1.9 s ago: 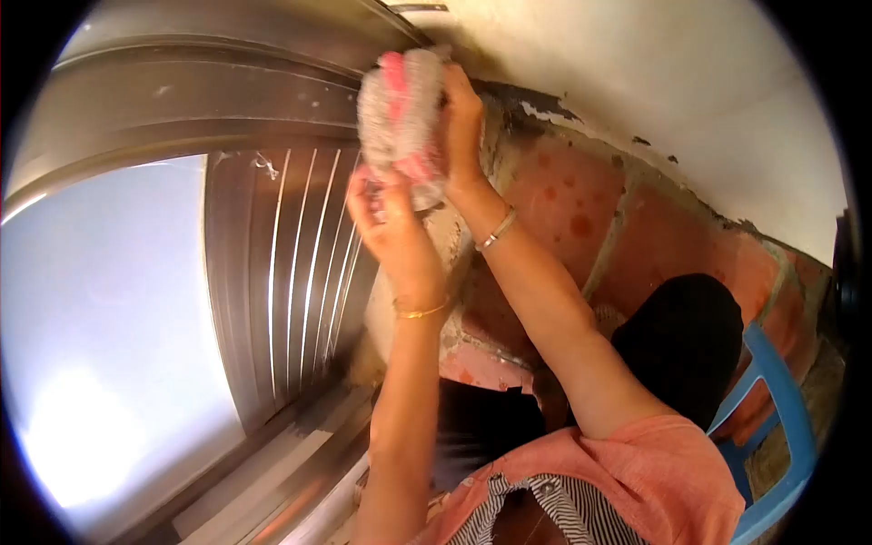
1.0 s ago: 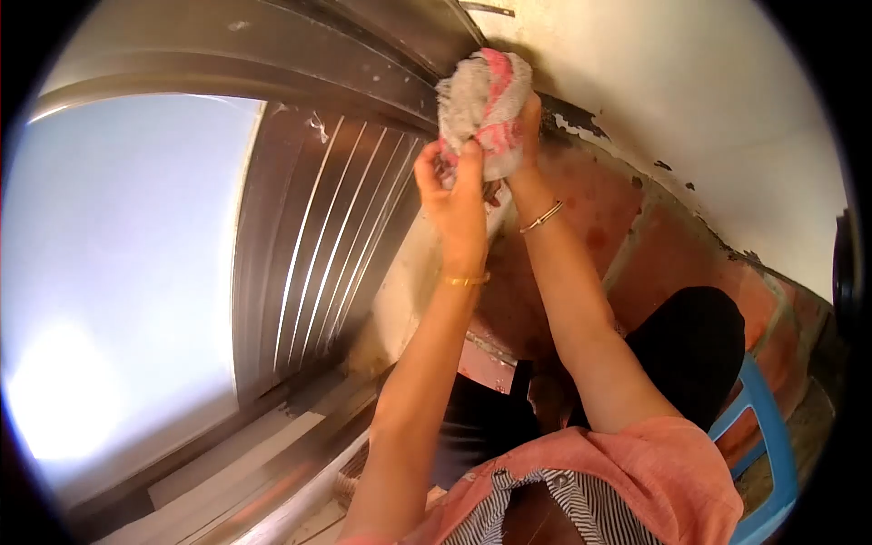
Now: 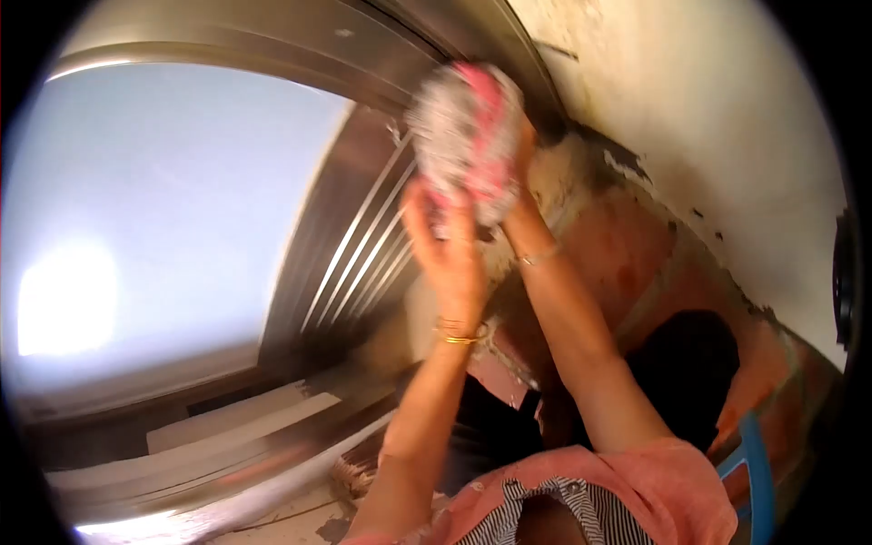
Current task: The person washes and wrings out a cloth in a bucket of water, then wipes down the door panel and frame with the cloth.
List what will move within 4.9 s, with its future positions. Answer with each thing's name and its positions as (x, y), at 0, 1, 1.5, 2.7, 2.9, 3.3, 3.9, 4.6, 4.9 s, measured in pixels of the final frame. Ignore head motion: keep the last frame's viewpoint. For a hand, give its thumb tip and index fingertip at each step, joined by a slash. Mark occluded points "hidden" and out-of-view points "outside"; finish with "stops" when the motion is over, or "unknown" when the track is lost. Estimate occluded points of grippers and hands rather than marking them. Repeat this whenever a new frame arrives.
pink and white cloth: (467, 136) (443, 226) (403, 236) (430, 161) (402, 188) (245, 249) (283, 201) (453, 129) (465, 141)
metal door with frosted glass and slatted panel: (245, 211) (245, 211) (245, 211) (340, 159) (339, 146) (303, 150) (368, 100) (364, 111) (373, 90)
left hand: (445, 193)/(423, 178) (432, 257)/(426, 254) (394, 275)/(395, 259) (430, 166)/(409, 181) (399, 198)/(391, 207) (247, 246)/(242, 257) (274, 202)/(265, 210) (443, 133)/(434, 136) (461, 137)/(452, 139)
right hand: (484, 100)/(468, 79) (453, 194)/(444, 195) (415, 197)/(400, 203) (498, 266)/(501, 250) (489, 265)/(490, 243) (477, 292)/(472, 270) (496, 302)/(484, 278) (518, 316)/(508, 295) (513, 316)/(501, 297)

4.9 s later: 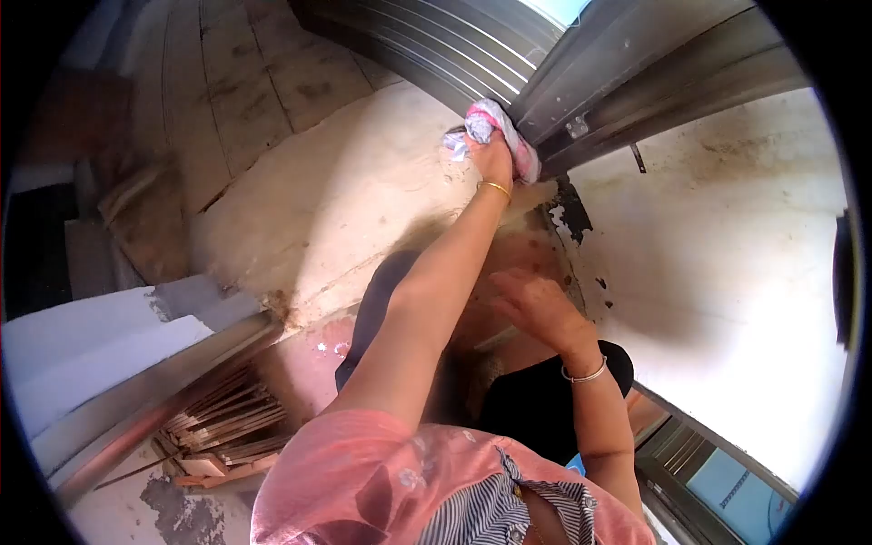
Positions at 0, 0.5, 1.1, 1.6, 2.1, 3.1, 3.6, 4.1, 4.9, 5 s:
pink and white cloth: (493, 132) (391, 36) (509, 111) (536, 108) (550, 268) (542, 140) (494, 221) (576, 166) (502, 242) (510, 226)
metal door with frosted glass and slatted panel: (470, 34) (487, 40) (482, 47) (572, 54) stops
left hand: (498, 129)/(479, 120) (385, 26)/(363, 25) (516, 110)/(499, 94) (553, 113)/(530, 89) (544, 266)/(545, 219) (549, 130)/(517, 104) (496, 224)/(503, 220) (570, 156)/(572, 149) (490, 232)/(499, 222) (501, 219)/(511, 212)
right hand: (502, 302)/(498, 282) (513, 309)/(509, 287) (503, 311)/(501, 295) (520, 322)/(520, 301) (562, 226)/(556, 208) (526, 304)/(528, 291) (557, 299)/(563, 286) (558, 303)/(561, 291) (545, 228)/(541, 223) (554, 213)/(549, 208)

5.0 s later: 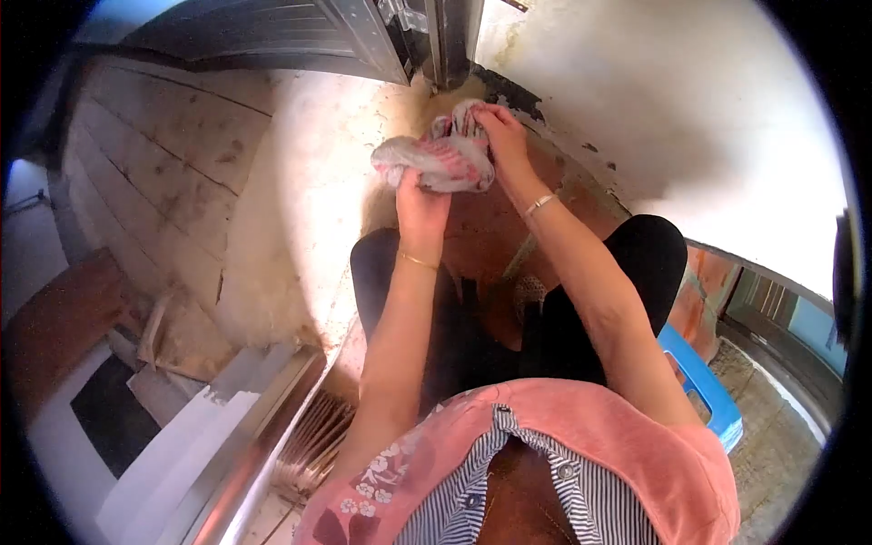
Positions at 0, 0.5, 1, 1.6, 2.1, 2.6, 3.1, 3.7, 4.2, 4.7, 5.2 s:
pink and white cloth: (439, 155) (416, 123) (409, 115) (407, 101) hidden outside hidden hidden hidden (686, 134) (640, 440)
left hand: (417, 158)/(428, 142) (412, 124)/(416, 111) (398, 123)/(397, 101) (396, 111)/(398, 85) unknown
right hand: (477, 111)/(472, 109) (449, 92)/(450, 93) (451, 68)/(450, 69) (454, 58)/(452, 58) outside (501, 79)/(491, 79) (452, 60)/(446, 61) (471, 81)/(465, 82) (590, 87)/(571, 81) (670, 165)/(650, 115) (661, 383)/(649, 353)

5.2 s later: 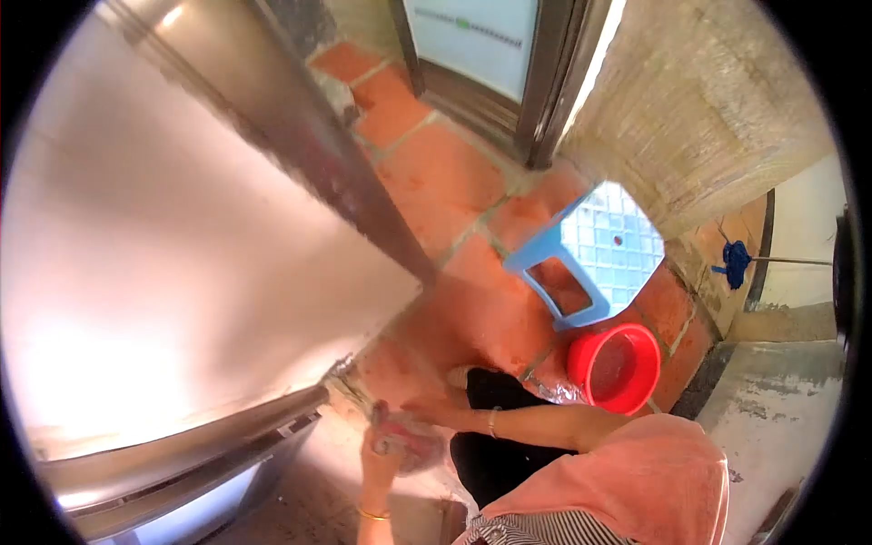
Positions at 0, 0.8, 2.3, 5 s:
pink and white cloth: (406, 441) (562, 297) hidden hidden
left hand: (402, 442)/(390, 427) (577, 277)/(510, 235) unknown
right hand: (408, 413)/(400, 412) (561, 240)/(519, 226) unknown

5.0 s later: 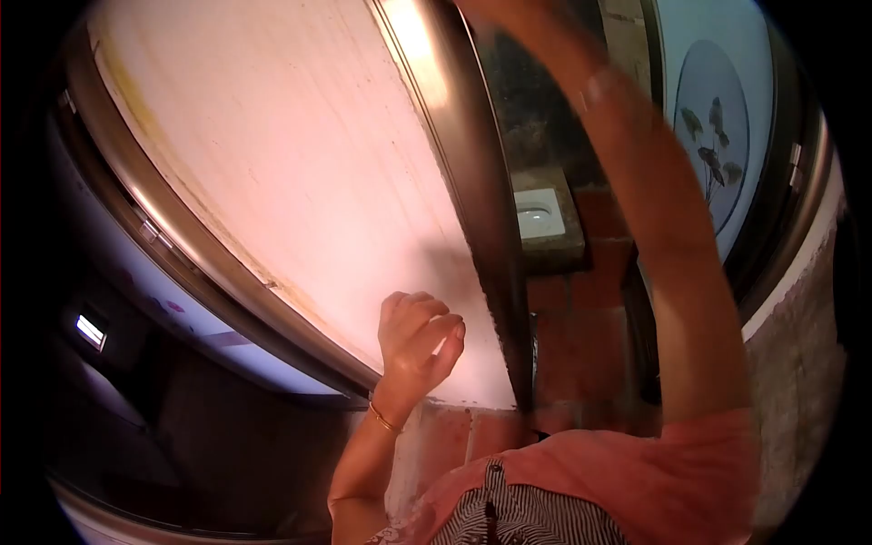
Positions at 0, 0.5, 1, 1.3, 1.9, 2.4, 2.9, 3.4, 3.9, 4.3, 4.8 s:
pink and white cloth: hidden (488, 220) (369, 56) (508, 283) hidden hidden hidden hidden hidden hidden hidden

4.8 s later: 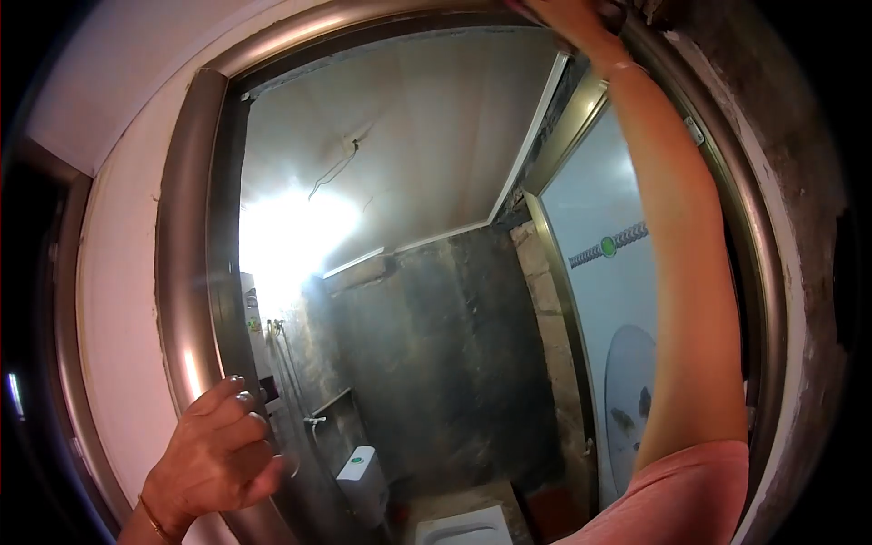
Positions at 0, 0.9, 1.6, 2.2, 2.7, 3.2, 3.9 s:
pink and white cloth: (559, 8) (618, 41) (452, 44) (594, 57) (576, 37) (338, 95) (284, 183)
right hand: outside outside (444, 16)/(457, 8) (564, 29)/(564, 30) (575, 10)/(580, 6) (333, 37)/(347, 21) (265, 169)/(275, 157)

